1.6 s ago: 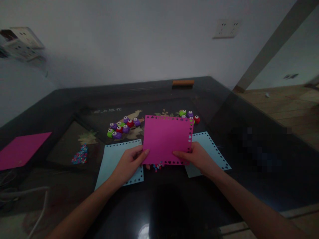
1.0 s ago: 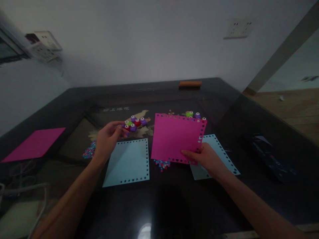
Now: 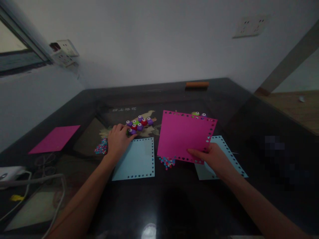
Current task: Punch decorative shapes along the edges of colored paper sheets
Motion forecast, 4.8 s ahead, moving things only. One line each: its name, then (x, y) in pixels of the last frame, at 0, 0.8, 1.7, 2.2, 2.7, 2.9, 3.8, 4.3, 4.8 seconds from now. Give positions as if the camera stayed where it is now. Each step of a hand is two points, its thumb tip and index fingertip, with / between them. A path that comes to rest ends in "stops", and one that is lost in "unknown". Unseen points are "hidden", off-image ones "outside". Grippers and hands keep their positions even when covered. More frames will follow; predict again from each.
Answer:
pink paper sheet with punched edges: (185, 137) (191, 131) (194, 130) (193, 130) (192, 131) (192, 133) (184, 136) stops
purple craft punch: (131, 131) (149, 133) (165, 156) (166, 156) (165, 156) (165, 155) (163, 154) stops
left hand: (134, 133)/(130, 129) (153, 136)/(150, 127) (168, 156)/(169, 150) (170, 159)/(169, 151) (170, 160)/(169, 149) (170, 158)/(169, 149) (167, 155)/(166, 152) stops
right hand: (187, 150)/(186, 149) (190, 144)/(189, 140) (191, 145)/(190, 141) (189, 147)/(187, 144) (188, 148)/(187, 145) (188, 150)/(187, 145) (182, 152)/(181, 147) stops

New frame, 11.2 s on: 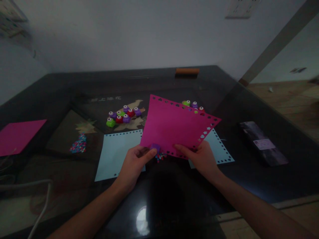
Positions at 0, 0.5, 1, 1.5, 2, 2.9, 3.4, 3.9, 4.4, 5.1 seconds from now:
pink paper sheet with punched edges: (176, 127) (177, 126) (182, 121) (184, 120) (185, 120) (179, 127) (194, 129) (217, 132) (206, 149) (210, 147)
purple craft punch: (155, 149) (159, 151) (157, 152) (155, 154) (153, 154) (150, 148) (146, 141) (156, 136) (182, 110) (190, 114)
left hand: (158, 148)/(159, 147) (162, 153)/(162, 149) (161, 157)/(161, 149) (157, 159)/(161, 146) (153, 160)/(161, 147) (152, 142)/(156, 137) (153, 143)/(153, 138) (160, 138)/(160, 132) (183, 113)/(184, 110) (190, 117)/(193, 113)
right hand: (175, 145)/(173, 140) (176, 143)/(175, 138) (179, 140)/(176, 137) (180, 140)/(179, 135) (181, 140)/(179, 136) (188, 131)/(185, 127) (209, 127)/(204, 122) (229, 131)/(225, 128) (218, 142)/(211, 137) (222, 137)/(215, 136)

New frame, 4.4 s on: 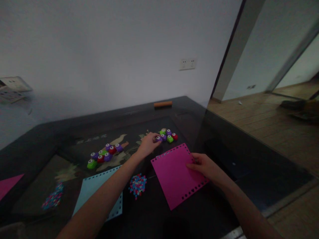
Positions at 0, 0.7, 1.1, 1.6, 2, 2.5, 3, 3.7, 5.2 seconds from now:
pink paper sheet with punched edges: (178, 174) (181, 171) (182, 166) (180, 167) stops
purple craft punch: (159, 139) (166, 140) stops
left hand: (160, 141)/(161, 138) (167, 143)/(168, 139) (151, 148)/(155, 145) (159, 180)/(164, 172) (164, 185)/(167, 171) (165, 187)/(167, 171) (166, 187)/(167, 171) (166, 186)/(166, 171) (161, 182)/(165, 171)
right hand: (185, 165)/(182, 161) (186, 160)/(185, 159) (188, 158)/(188, 153) (186, 160)/(187, 151) (185, 161)/(186, 152) (185, 161)/(186, 152) (186, 161)/(186, 153) (192, 159)/(191, 151) (192, 158)/(190, 153)

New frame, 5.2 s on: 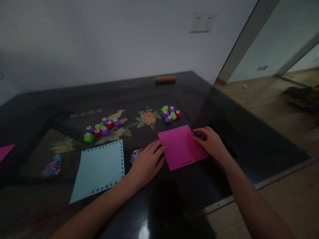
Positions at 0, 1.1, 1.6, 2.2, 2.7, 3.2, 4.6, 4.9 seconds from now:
light blue paper sheet with punched edges: (100, 169) (100, 169) (100, 169) (100, 169) (100, 169) (100, 169) (97, 158) (99, 152)
left hand: (163, 157)/(167, 147) (90, 152)/(97, 145) (90, 154)/(94, 144) (99, 164)/(99, 145) (100, 163)/(99, 146) (98, 162)/(95, 149) (91, 159)/(96, 156) (97, 165)/(104, 160)
right hand: (194, 137)/(193, 132) (198, 131)/(197, 129) (141, 133)/(138, 131) (116, 159)/(118, 139) (117, 158)/(117, 140) (117, 159)/(117, 142) (115, 135)/(119, 137) (117, 129)/(122, 131)

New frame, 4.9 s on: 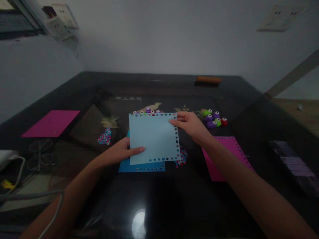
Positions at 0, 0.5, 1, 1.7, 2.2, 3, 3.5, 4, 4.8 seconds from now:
light blue paper sheet with punched edges: (154, 138) (157, 144) (162, 152) (168, 162) (169, 164) (167, 161) (159, 142) (174, 125) (171, 127)
red craft punch: (141, 120) (141, 120) (141, 120) (141, 120) (147, 119) (157, 117) (177, 130) (201, 144) (199, 148)
left hand: (145, 149)/(147, 146) (151, 160)/(147, 160) (154, 171)/(152, 170) (155, 185)/(151, 182) (156, 186)/(157, 178) (156, 182)/(154, 177) (159, 167)/(147, 174) (181, 148)/(171, 158) (178, 153)/(170, 166)
right hand: (169, 122)/(171, 124) (169, 122)/(174, 125) (176, 113)/(174, 119) (144, 115)/(145, 113) unknown

